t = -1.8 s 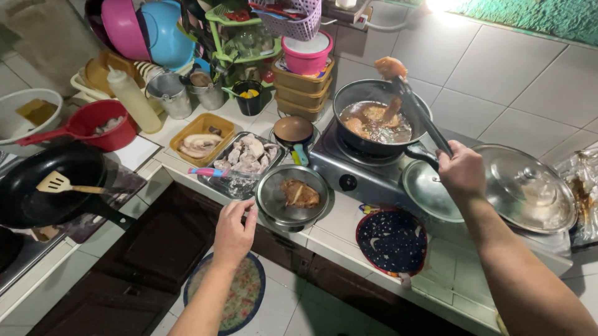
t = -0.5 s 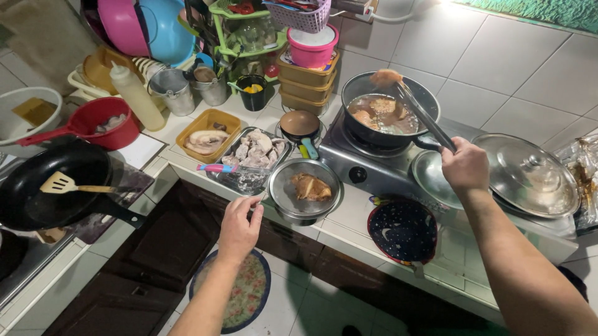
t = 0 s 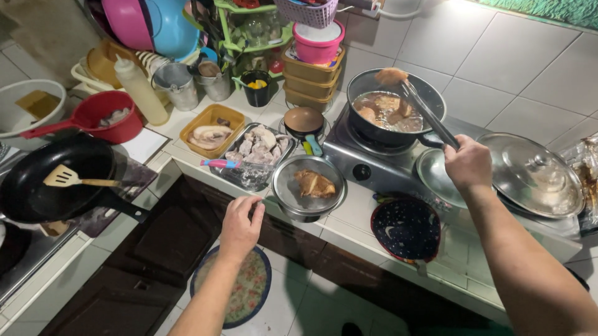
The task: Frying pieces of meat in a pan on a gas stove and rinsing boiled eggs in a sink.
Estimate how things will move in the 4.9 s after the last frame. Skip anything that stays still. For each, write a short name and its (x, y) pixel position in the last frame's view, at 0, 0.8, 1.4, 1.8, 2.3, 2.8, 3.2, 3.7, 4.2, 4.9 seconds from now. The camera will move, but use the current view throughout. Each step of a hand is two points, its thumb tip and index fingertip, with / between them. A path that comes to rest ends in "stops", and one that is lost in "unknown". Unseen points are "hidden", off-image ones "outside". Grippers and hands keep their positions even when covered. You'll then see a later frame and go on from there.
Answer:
metal tongs: (430, 114) (345, 175) (449, 121) (430, 116) (436, 99) (430, 91) (446, 95) (444, 116) (426, 145) (424, 147)
long fried pork slice: (392, 77) (295, 172) (296, 185) stops
fried pork slice: (388, 103) (388, 103) (388, 103) (401, 104) (398, 94) (393, 74) (420, 61) (421, 77) (401, 106) (396, 101)
left hand: (262, 206)/(259, 200) (261, 206)/(258, 200) (278, 193)/(274, 187) (298, 188)/(293, 183) (302, 184)/(296, 180) (301, 186)/(295, 183) (297, 184)/(292, 180) (266, 203)/(261, 197) (240, 231)/(237, 223) (256, 230)/(252, 224)
right hand: (446, 145)/(449, 142) (377, 186)/(382, 184) (479, 131)/(484, 120) (460, 125)/(462, 125) (463, 109)/(465, 111) (459, 107)/(459, 107) (472, 114)/(472, 113) (469, 140)/(477, 132) (453, 169)/(459, 160) (445, 175)/(452, 165)

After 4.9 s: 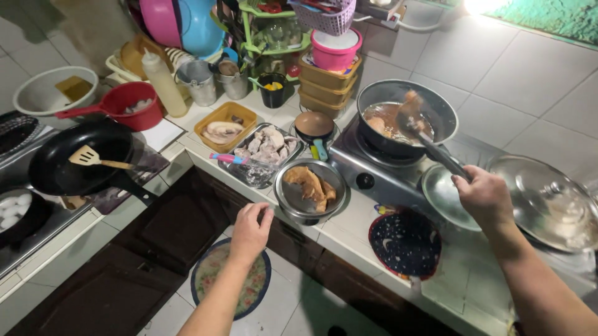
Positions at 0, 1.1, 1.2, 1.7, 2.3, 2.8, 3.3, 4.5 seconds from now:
metal tongs: (435, 149) (450, 158) (451, 150) (313, 208) outside outside outside outside
round steel bowl: (309, 190) (318, 198) (321, 195) (262, 224) outside outside hidden outside
fried pork slice: (412, 104) (416, 123) (420, 106) (251, 192) outside hidden hidden hidden
left hand: (271, 211)/(268, 206) (296, 215)/(296, 219) (299, 212)/(297, 217) (238, 250)/(235, 257) outside outside outside outside
right hand: (454, 176)/(461, 168) (486, 182)/(487, 170) (485, 186)/(484, 173) (362, 218)/(360, 204) outside outside outside outside

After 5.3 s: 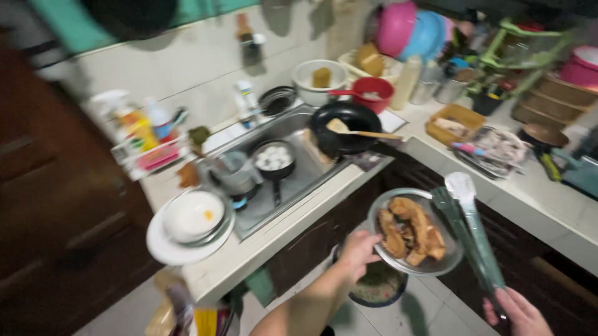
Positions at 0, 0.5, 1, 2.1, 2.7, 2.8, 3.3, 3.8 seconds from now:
metal tongs: (475, 241) (597, 269) outside outside outside outside outside outside
round steel bowl: (415, 231) (529, 222) (580, 195) (582, 174) stops
left hand: (379, 235)/(379, 238) (488, 213)/(484, 216) (549, 201)/(549, 204) outside outside outside outside outside
right hand: (499, 291)/(487, 294) outside outside outside outside outside outside outside

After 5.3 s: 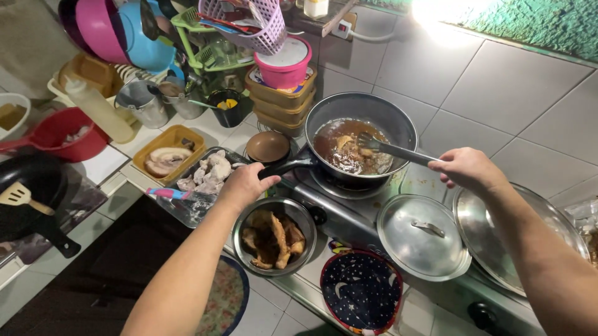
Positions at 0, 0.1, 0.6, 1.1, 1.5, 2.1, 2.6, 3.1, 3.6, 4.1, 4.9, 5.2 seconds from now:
metal tongs: (400, 152) (399, 155) (391, 152) (371, 153) (364, 145) (414, 144) (413, 157) (416, 144) (415, 137) (403, 139) (398, 159) (398, 166)
small fried pork piece: (349, 147) (349, 149) (353, 155) (340, 140) (338, 135) (379, 137) (384, 141) (374, 128) (370, 114) (386, 95) (370, 111) (365, 118)
left hand: (280, 179)/(263, 174) (280, 176)/(264, 167) (278, 165)/(263, 152) (264, 181)/(250, 164) (257, 189)/(244, 172) (254, 189)/(243, 175) (252, 190)/(243, 176) (241, 192)/(233, 179) (236, 192)/(229, 178) (222, 188)/(218, 174) (220, 198)/(218, 182) (228, 204)/(223, 188)
right hand: (431, 163)/(437, 168) (432, 167)/(438, 171) (421, 168)/(431, 161) (397, 167)/(406, 165) (389, 161)/(398, 161) (439, 159)/(450, 155) (440, 168)/(448, 170) (442, 160)/(450, 160) (438, 159)/(441, 158) (420, 169)/(420, 169) (410, 193)/(420, 188) (412, 198)/(418, 192)

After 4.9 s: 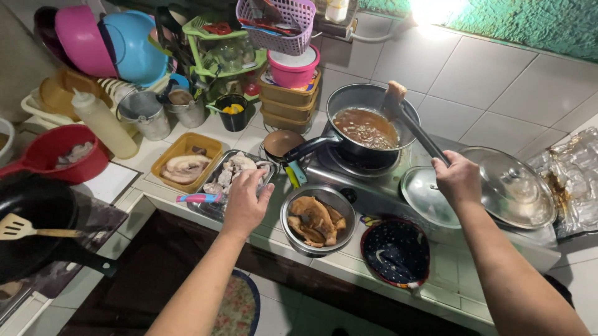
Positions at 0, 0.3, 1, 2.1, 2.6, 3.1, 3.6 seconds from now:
metal tongs: (420, 133) (423, 137) (420, 132) (418, 135) (411, 136) (403, 152) (382, 210)
small fried pork piece: (395, 93) (392, 99) (387, 104) (392, 97) (384, 100) (372, 112) (335, 203)
left hand: (273, 185)/(265, 171) (282, 189)/(272, 176) (302, 199)/(290, 187) (290, 236)/(288, 247) (295, 235)/(297, 247) (302, 234)/(299, 245) (298, 238)/(296, 244)
right hand: (435, 159)/(440, 154) (440, 162)/(441, 157) (443, 154)/(445, 145) (438, 161)/(439, 158) (428, 162)/(433, 155) (435, 181)/(433, 180) (419, 216)/(415, 221)

